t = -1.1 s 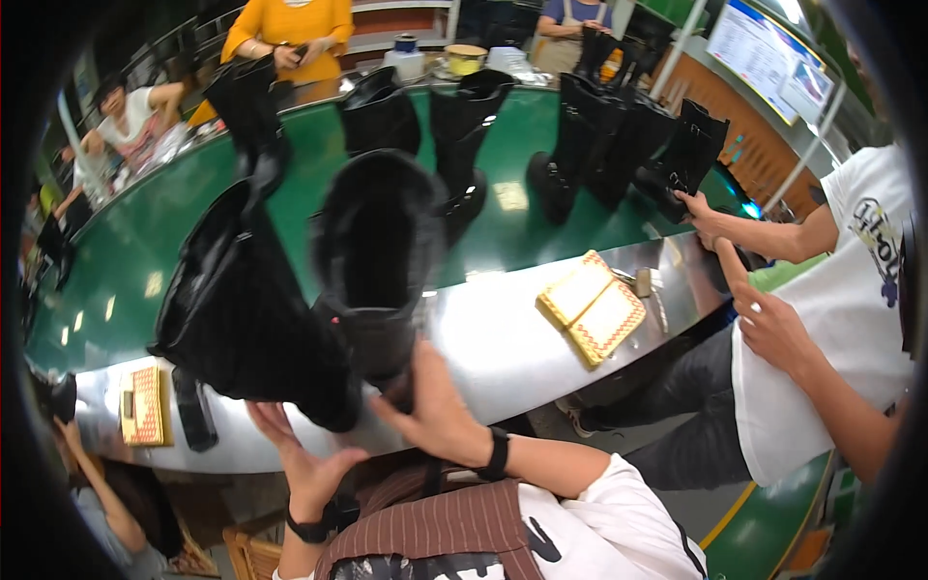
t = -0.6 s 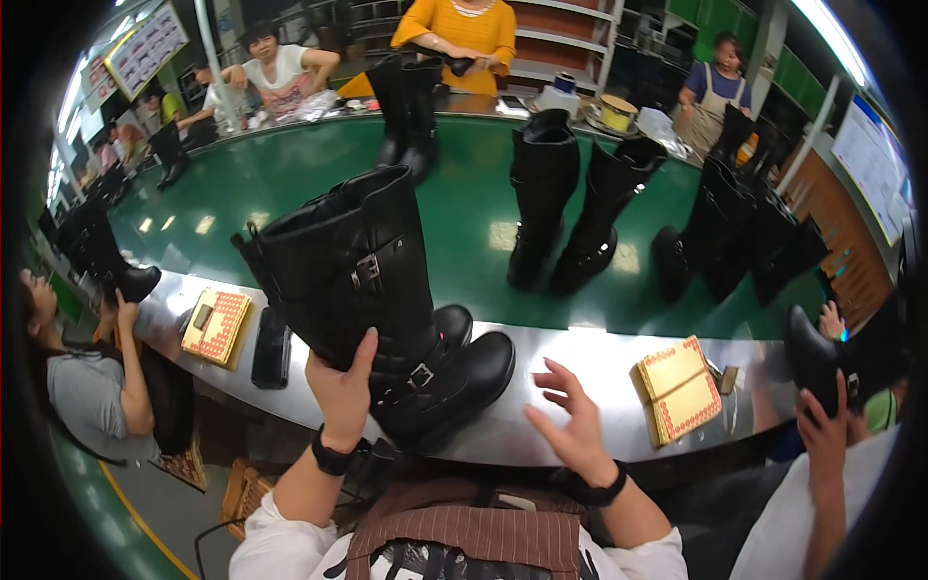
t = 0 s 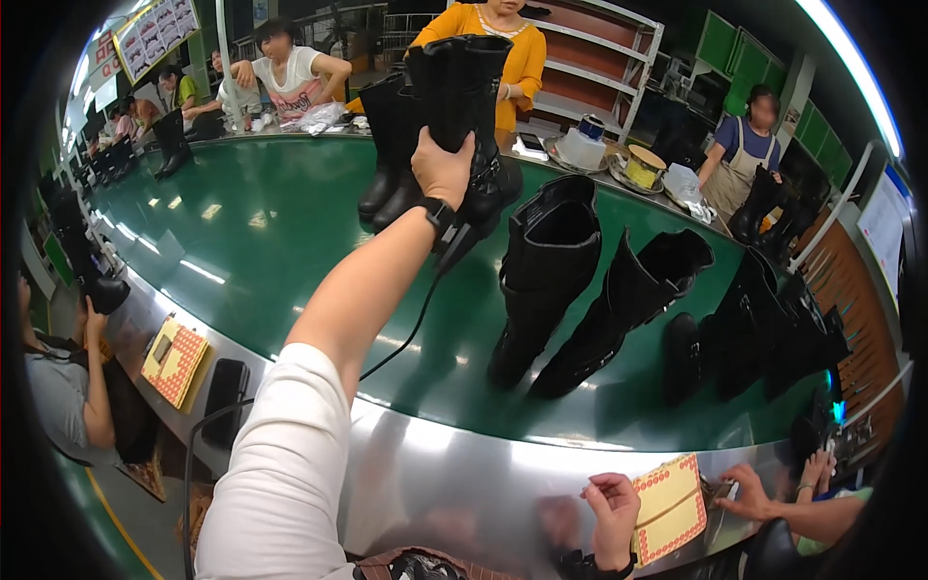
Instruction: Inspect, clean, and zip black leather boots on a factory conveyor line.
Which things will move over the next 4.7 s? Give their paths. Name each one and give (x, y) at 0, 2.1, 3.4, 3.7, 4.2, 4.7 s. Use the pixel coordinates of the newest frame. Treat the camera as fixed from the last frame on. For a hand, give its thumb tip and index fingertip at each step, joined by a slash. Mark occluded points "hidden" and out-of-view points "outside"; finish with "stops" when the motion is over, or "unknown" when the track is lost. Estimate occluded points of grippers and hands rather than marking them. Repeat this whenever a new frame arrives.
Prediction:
black buckled boot: (447, 130) (431, 160) stops
black buckled boot: (487, 130) (471, 171) stops
black quilted boot: (544, 278) (400, 443) (347, 518) (335, 508) (315, 536) (259, 471)
black quilted boot: (626, 304) (646, 475) (648, 514) stops
left hand: (468, 132)/(433, 128) (329, 439)/(337, 410) outside outside outside (146, 555)/(164, 523)
right hand: (587, 489)/(593, 480) (635, 567)/(720, 531) (525, 431)/(487, 451) (512, 440)/(458, 440) (499, 418)/(448, 426) (418, 419)/(389, 423)

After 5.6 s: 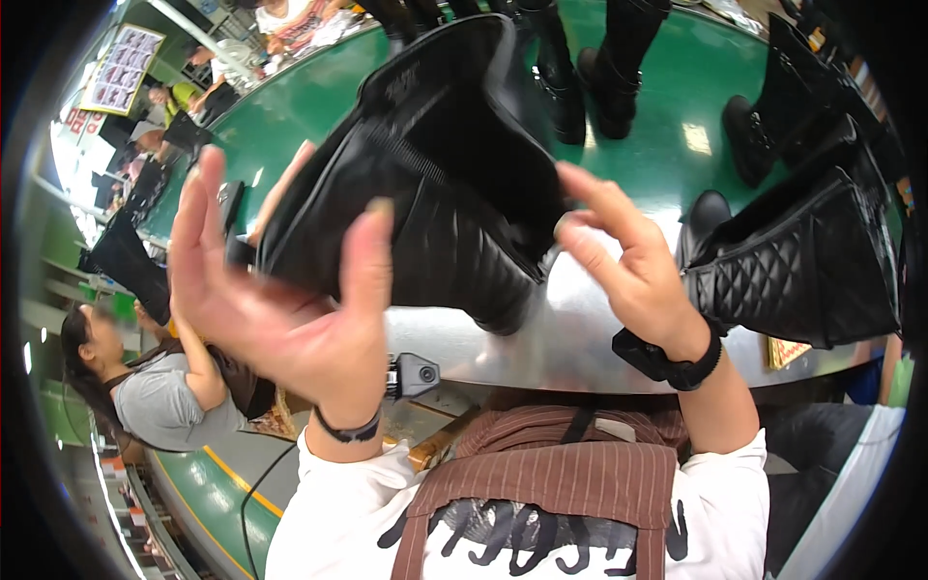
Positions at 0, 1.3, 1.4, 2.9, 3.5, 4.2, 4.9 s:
black quilted boot: (428, 196) (438, 195) (440, 191) (464, 194) stops
black quilted boot: (790, 261) (790, 261) (790, 261) (790, 261) (798, 265) (786, 232) (795, 238)
left hand: (360, 220)/(200, 195) (534, 314)/(508, 278) (518, 319)/(479, 274) (511, 287)/(440, 268) (759, 194)/(740, 179) (715, 122)/(718, 206) (708, 284)/(696, 193)
right hand: (571, 229)/(558, 178) (532, 197)/(512, 260) (529, 205)/(513, 261) (806, 390)/(894, 328) (858, 360)/(885, 345) (894, 312)/(892, 297) unknown

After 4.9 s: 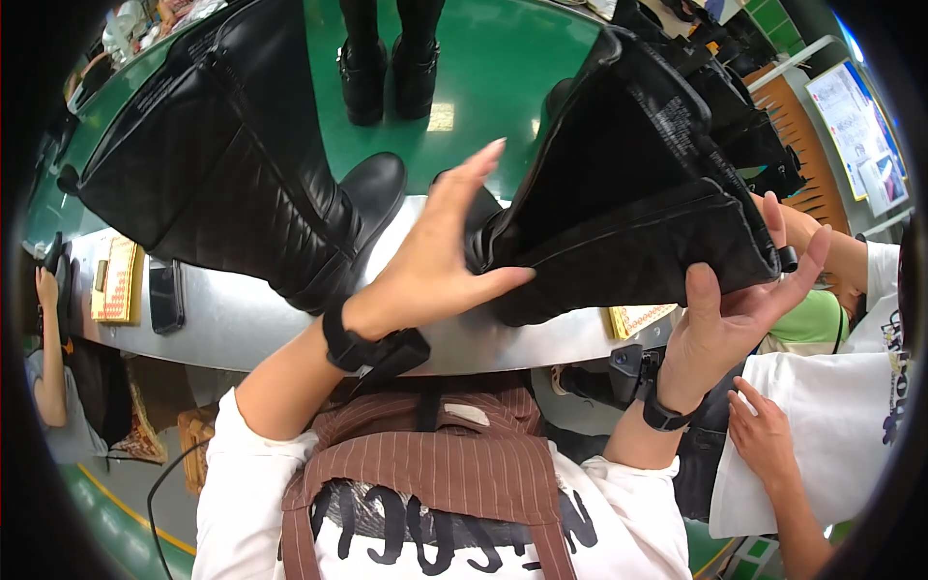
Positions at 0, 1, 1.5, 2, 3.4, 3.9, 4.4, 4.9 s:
black quilted boot: (239, 174) (239, 174) (239, 174) (239, 174) (239, 174) (239, 174) (237, 165) (248, 244)
black quilted boot: (624, 203) (619, 212) (628, 206) (620, 199) (573, 253) (572, 256) (556, 241) (562, 230)
left hand: (516, 254)/(497, 160) (516, 275)/(507, 303) (565, 263)/(547, 300) (563, 254)/(552, 294) (475, 248)/(461, 237) (439, 295)/(424, 264) (330, 293)/(320, 246) (320, 282)/(356, 255)
right hand: (691, 262)/(808, 231) (509, 304)/(522, 276) (590, 303)/(628, 245) (525, 301)/(550, 251) (556, 324)/(549, 273) (533, 338)/(531, 286) (533, 311)/(528, 273) (540, 288)/(516, 265)

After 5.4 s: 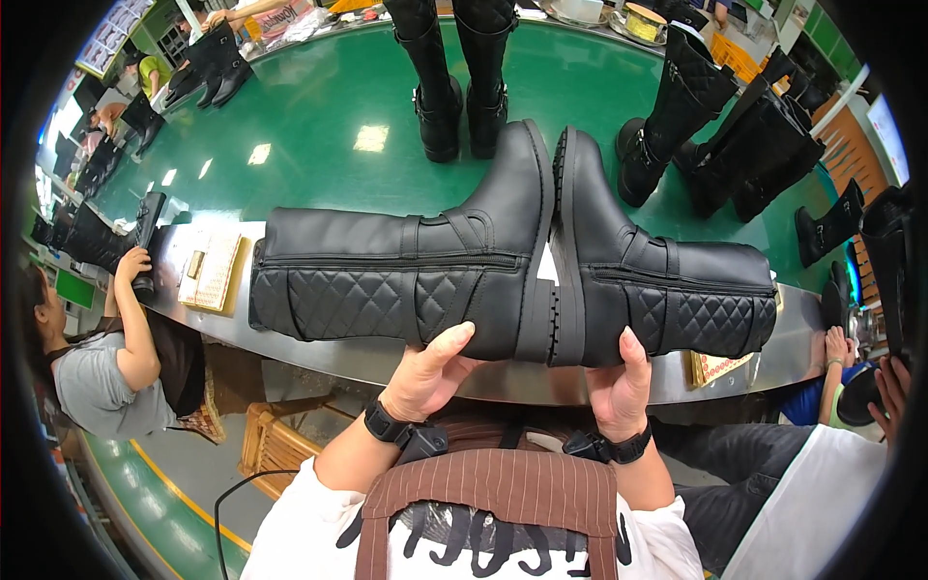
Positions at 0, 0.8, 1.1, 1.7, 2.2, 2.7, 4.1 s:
black quilted boot: (413, 273) (429, 274) (421, 283) (452, 281) (464, 285) (439, 284) (423, 292)
black quilted boot: (655, 283) (654, 283) (661, 298) (642, 284) (647, 283) (624, 294) (634, 267)
small metal thread snips: hidden hidden hidden hidden hidden (767, 299) (632, 270)
left hand: (464, 328)/(489, 301) (471, 329)/(497, 302) (464, 357)/(486, 326) (473, 295)/(503, 288) (474, 280)/(499, 280) (458, 313)/(482, 348) (598, 324)/(564, 214)
right hand: (630, 332)/(609, 311) (629, 330)/(607, 306) (625, 351)/(616, 315) (622, 292)/(597, 280) (623, 283)/(589, 286) (759, 295)/(769, 298) (623, 264)/(638, 275)

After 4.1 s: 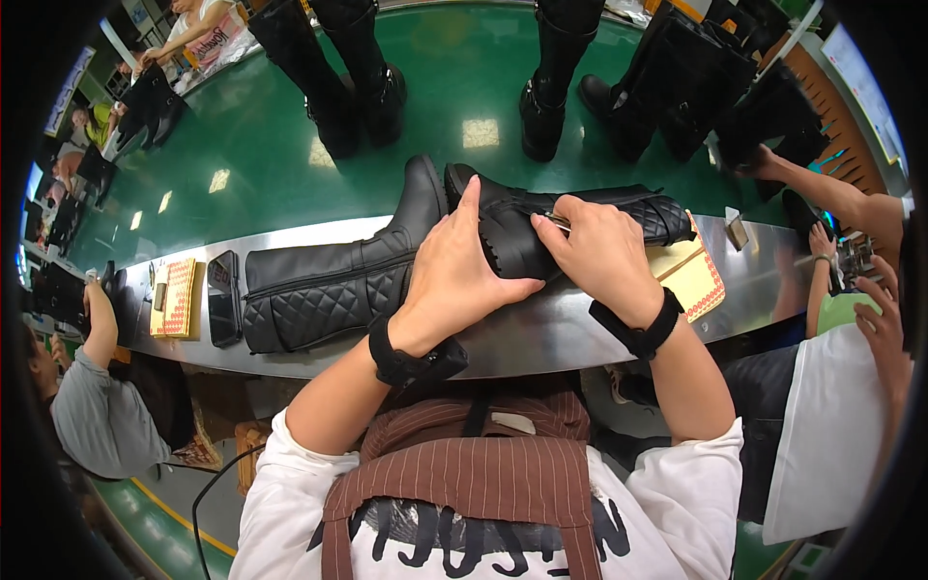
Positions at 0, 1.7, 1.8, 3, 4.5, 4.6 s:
black quilted boot: (566, 220) (560, 231) (560, 232) (558, 233) (545, 232) (547, 233)
small metal thread snips: (558, 222) (542, 218) (542, 218) (535, 224) (640, 199) (645, 195)
left hand: (530, 284)/(472, 177) (537, 299)/(483, 190) (537, 300)/(482, 191) (539, 304)/(485, 192) (521, 295)/(477, 202) (518, 292)/(474, 203)
right hand: (545, 217)/(567, 227) (538, 220)/(558, 225) (538, 220)/(558, 225) (531, 230)/(547, 225) (623, 190)/(642, 208) (638, 193)/(657, 212)

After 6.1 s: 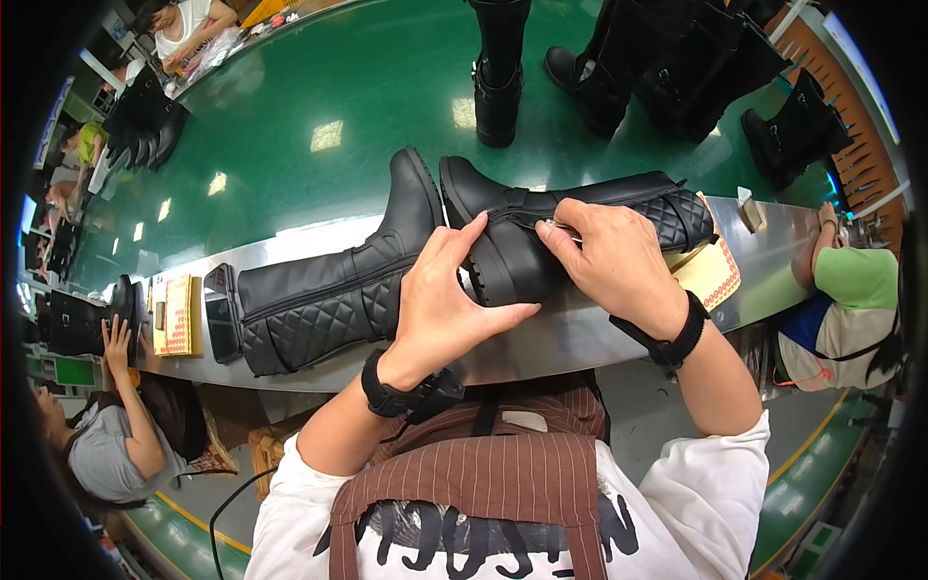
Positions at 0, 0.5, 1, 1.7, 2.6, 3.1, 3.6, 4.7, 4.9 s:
black quilted boot: (334, 294) (334, 294) (334, 294) (334, 294) (334, 294) (334, 294) (334, 294) (285, 236) (280, 233)
black quilted boot: (563, 229) (559, 231) (572, 233) (566, 236) (562, 235) (564, 251) (564, 251) (645, 227) (646, 230)
small metal thread snips: (548, 225) (560, 214) (613, 229) (605, 224) (739, 172) hidden hidden hidden hidden
left hand: (523, 308)/(485, 216) (525, 306)/(486, 214) (521, 310)/(485, 219) (522, 312)/(486, 220) (515, 318)/(483, 226) (497, 336)/(484, 271) (335, 329)/(362, 343) (269, 225)/(285, 249) (270, 224)/(289, 248)
right hand: (550, 226)/(572, 236) (571, 205)/(588, 220) (615, 236)/(636, 252) (611, 227)/(628, 248) (740, 189)/(753, 203) (750, 226)/(764, 218) (608, 275)/(592, 283) (597, 284)/(610, 260) (596, 285)/(609, 263)

